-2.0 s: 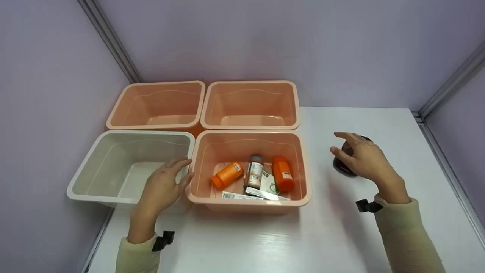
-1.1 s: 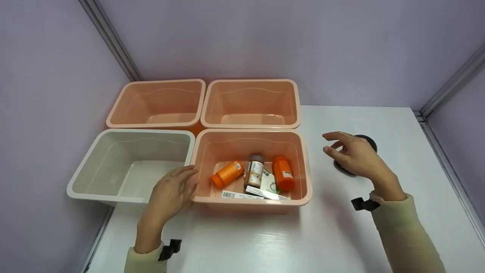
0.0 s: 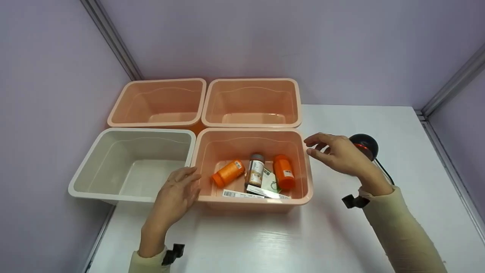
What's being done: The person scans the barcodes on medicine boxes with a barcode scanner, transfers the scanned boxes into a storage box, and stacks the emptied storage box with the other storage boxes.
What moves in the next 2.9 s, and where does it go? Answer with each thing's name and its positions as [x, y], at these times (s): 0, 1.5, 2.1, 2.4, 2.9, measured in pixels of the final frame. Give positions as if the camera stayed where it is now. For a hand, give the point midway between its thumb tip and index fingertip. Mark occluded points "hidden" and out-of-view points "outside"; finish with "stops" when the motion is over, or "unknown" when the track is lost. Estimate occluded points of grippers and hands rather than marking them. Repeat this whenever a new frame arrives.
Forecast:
right hand: [305, 147] [282, 162] [273, 168] [270, 171] [263, 169]

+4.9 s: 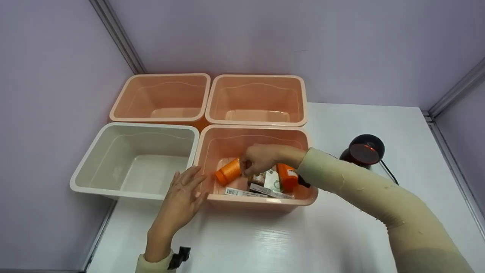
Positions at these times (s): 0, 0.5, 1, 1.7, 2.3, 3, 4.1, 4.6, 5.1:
white and blue medicine box: [246, 193] [246, 193] [246, 193] [246, 193] [245, 194] [244, 188] [240, 180] [243, 177] [244, 173]
right hand: [247, 174] [249, 181] [251, 188] [248, 192] [246, 192] [246, 188] [246, 174] [246, 168] [250, 167]

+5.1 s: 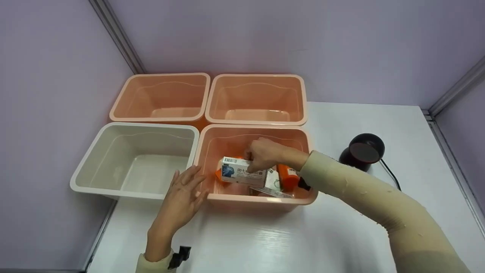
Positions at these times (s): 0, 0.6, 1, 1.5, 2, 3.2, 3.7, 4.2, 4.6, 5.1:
white and blue medicine box: [244, 172] [250, 164] [253, 165] [266, 157] [281, 150] [322, 147] [338, 151] [351, 158] [357, 168] [361, 172]
right hand: [250, 167] [255, 159] [261, 157] [273, 149] [290, 141] [335, 136] [352, 142] [366, 151] [372, 161] [375, 167]

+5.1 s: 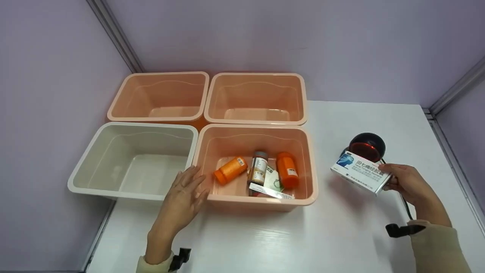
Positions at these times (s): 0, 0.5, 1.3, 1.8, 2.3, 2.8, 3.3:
white and blue medicine box: [361, 172] [366, 175] [367, 174] [362, 168] [353, 158] [345, 145] [338, 138]
right hand: [376, 166] [380, 169] [381, 168] [377, 162] [370, 150] [361, 137] [354, 130]

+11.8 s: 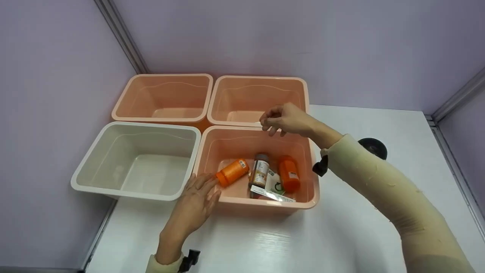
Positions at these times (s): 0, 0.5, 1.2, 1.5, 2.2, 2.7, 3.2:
right hand: [263, 123] [251, 138] [248, 158] [251, 168] [252, 181] [254, 187] [253, 192]

